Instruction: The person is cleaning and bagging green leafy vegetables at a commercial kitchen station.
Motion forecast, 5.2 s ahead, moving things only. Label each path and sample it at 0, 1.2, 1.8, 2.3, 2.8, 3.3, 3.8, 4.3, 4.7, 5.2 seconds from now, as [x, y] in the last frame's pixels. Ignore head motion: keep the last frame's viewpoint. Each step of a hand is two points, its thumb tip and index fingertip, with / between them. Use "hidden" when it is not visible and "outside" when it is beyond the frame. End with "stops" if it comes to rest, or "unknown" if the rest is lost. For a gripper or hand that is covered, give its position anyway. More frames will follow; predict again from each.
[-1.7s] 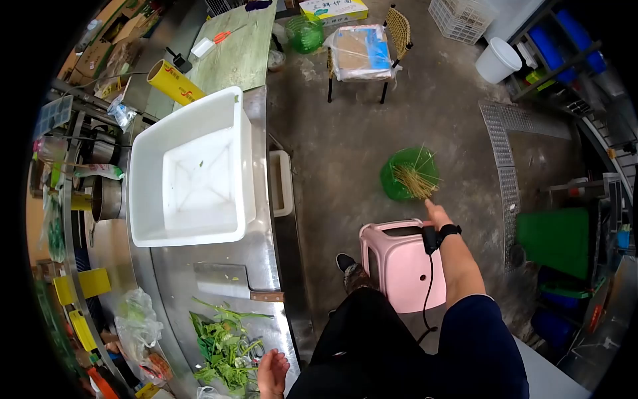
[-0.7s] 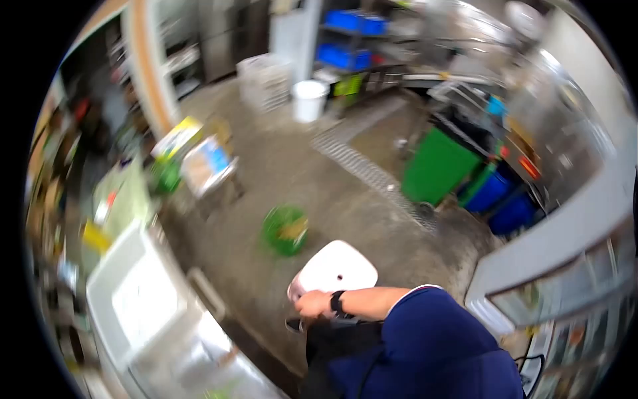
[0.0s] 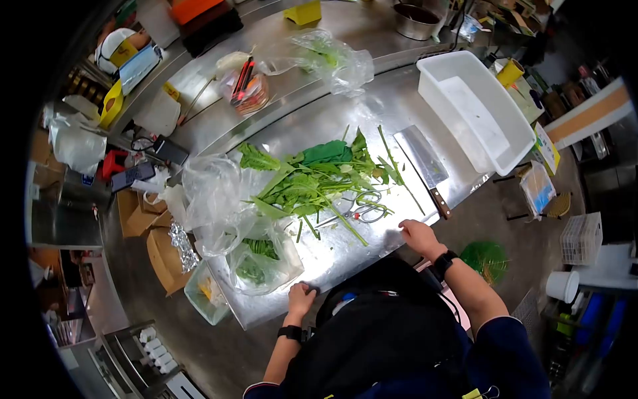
metal kitchen scissors: [363, 208] [341, 179] [310, 207] [329, 194] [314, 202] [301, 255] [306, 176] [367, 133] [396, 127] [399, 83]
green cleaning cloth: [327, 153] [327, 153] [318, 154] [334, 158] [339, 144] [335, 131] [321, 173] stops
left hand: [314, 289]/[306, 286] [357, 189]/[359, 193] [327, 216]/[317, 224] [343, 199]/[322, 204] [330, 212]/[315, 223] [308, 243]/[305, 249] [309, 185]/[319, 177] [374, 156]/[370, 146] [332, 197]/[332, 195] [328, 224]/[327, 226]
right hand: [403, 230]/[402, 226] [364, 192]/[352, 187] [332, 146]/[327, 138] [328, 161]/[319, 159] [341, 143]/[329, 147] [333, 124]/[326, 127] [333, 199]/[327, 183] [371, 166]/[363, 163] [390, 134]/[390, 138] [402, 119]/[401, 122]

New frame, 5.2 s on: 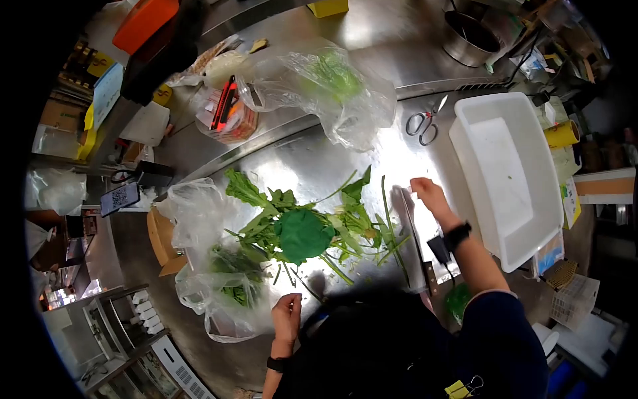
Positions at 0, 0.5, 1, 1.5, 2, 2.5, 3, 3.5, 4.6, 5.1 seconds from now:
green cleaning cloth: [303, 234] [303, 237] [293, 254] [301, 281] [269, 252] [298, 303] [274, 233] [314, 269] [328, 260] [329, 259]
cleaver with wooden handle: [417, 231] [428, 222] [416, 248] [281, 251] [345, 287] [316, 249] [358, 282] [462, 250] [444, 354] [474, 329]
left hand: [298, 296]/[298, 294] [302, 262]/[296, 254] [274, 267]/[271, 249] [334, 310]/[327, 301] [233, 233]/[232, 225] [318, 330]/[311, 320] [266, 255]/[261, 236] [316, 293]/[310, 283] [341, 293]/[336, 283] [340, 289]/[329, 278]
right hand: [414, 183]/[414, 182] [426, 279]/[430, 269] [400, 314]/[397, 305] [331, 338]/[332, 328] [372, 353]/[380, 338] [348, 327]/[353, 312] [392, 333]/[396, 328] [431, 314]/[449, 280] [430, 372]/[439, 366] [470, 337]/[472, 338]

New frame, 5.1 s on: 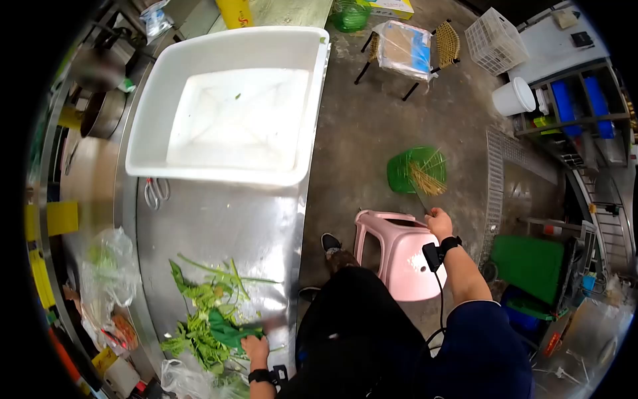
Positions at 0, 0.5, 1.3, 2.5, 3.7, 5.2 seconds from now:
green cleaning cloth: [231, 330] [232, 332] [204, 396] [162, 186] [212, 298] [193, 262]
clear plastic bag of chopped greens: [227, 385] [227, 385] [227, 385] [227, 385] [227, 385] outside
left hand: [264, 335]/[251, 335] [263, 337]/[252, 337] outside [289, 382]/[291, 380] [295, 388]/[297, 385] unknown
right hand: [426, 213]/[432, 210] [417, 212]/[422, 206] [208, 375]/[212, 374] [181, 187]/[171, 181] [239, 287]/[218, 280] [213, 243]/[200, 224]

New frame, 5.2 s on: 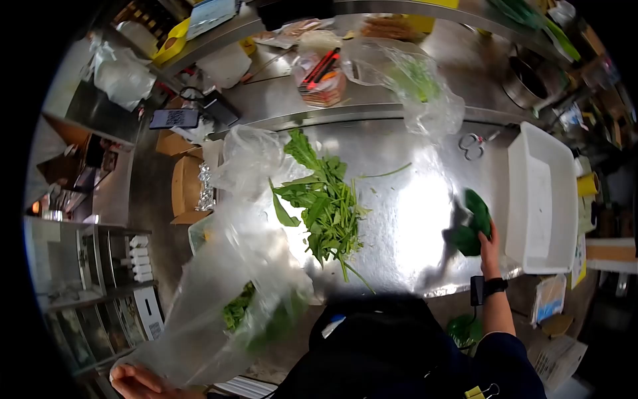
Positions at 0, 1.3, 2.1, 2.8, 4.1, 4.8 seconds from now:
green cleaning cloth: [473, 221] hidden [479, 198] stops
clear plastic bag of chopped greens: [237, 307] [451, 217] [450, 221] [448, 231] [449, 222] [449, 222]
bunch of leafy green stalks: [329, 211] [329, 211] [329, 211] [329, 211] [317, 200] [302, 213]
left hand: [114, 380]/[120, 361] [490, 255]/[499, 222] [407, 206]/[408, 206] [406, 204]/[406, 212] [311, 206]/[316, 209] [305, 195]/[309, 197]
right hand: [478, 233]/[485, 217] [503, 237]/[505, 221] [510, 236]/[507, 231] [506, 214]/[502, 217] [317, 225]/[350, 203] [315, 239]/[318, 225]

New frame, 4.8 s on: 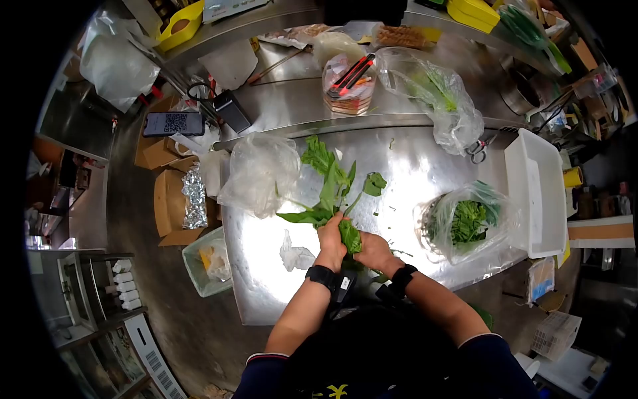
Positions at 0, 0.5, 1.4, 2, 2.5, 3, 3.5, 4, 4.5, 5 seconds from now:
clear plastic bag of chopped greens: [465, 221] [465, 221] [465, 221] [465, 221] [465, 221] [465, 221] [465, 221] [465, 221] [465, 221] [481, 223]
bunch of leafy green stalks: [341, 227] [363, 258] [376, 246] [362, 239] [367, 253] [355, 241] [419, 271] [492, 209] [492, 215] [476, 217]
left hand: [341, 208]/[343, 209] [367, 240]/[361, 260] [388, 261]/[390, 260] [382, 248]/[375, 244] [348, 249]/[347, 243] [340, 198]/[341, 203] [443, 242]/[435, 256] [495, 175]/[492, 186] [503, 199]/[496, 201] [473, 206]/[469, 206]
right hand: [355, 253]/[355, 238] [377, 284]/[375, 279] [387, 224]/[370, 208] [357, 228]/[358, 212] [375, 234]/[373, 233] [358, 252]/[347, 245] [423, 287]/[412, 275] [495, 214]/[497, 211] [494, 204]/[494, 201] [511, 203]/[503, 206]

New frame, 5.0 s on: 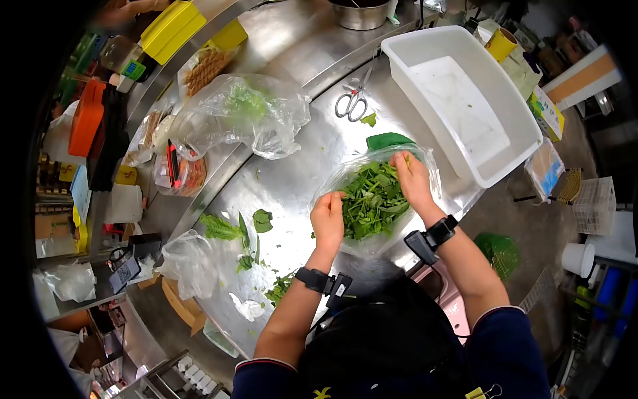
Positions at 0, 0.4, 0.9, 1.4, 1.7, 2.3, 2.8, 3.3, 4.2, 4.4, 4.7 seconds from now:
loose green leaves and scraps: [226, 229] [226, 229] [226, 229] [226, 229] [226, 229] [240, 237] [255, 282] [261, 287] [281, 285] stops
left hand: [340, 196]/[342, 194] [329, 229]/[325, 224] [315, 224]/[309, 220] [262, 319]/[246, 318] [254, 314]/[243, 311] [243, 277]/[229, 271] [241, 282]/[230, 272] [238, 282]/[245, 286] [258, 294]/[266, 293] [259, 287]/[277, 282] [267, 296]/[278, 296]
right hand: [388, 159]/[391, 162] [421, 164]/[427, 149] [438, 172]/[442, 160] [335, 291]/[324, 264] [289, 282]/[285, 263] [240, 217]/[246, 200] [258, 271]/[252, 270] [253, 264]/[251, 263] [285, 264]/[291, 233] [281, 295]/[270, 267] [289, 293]/[279, 290]

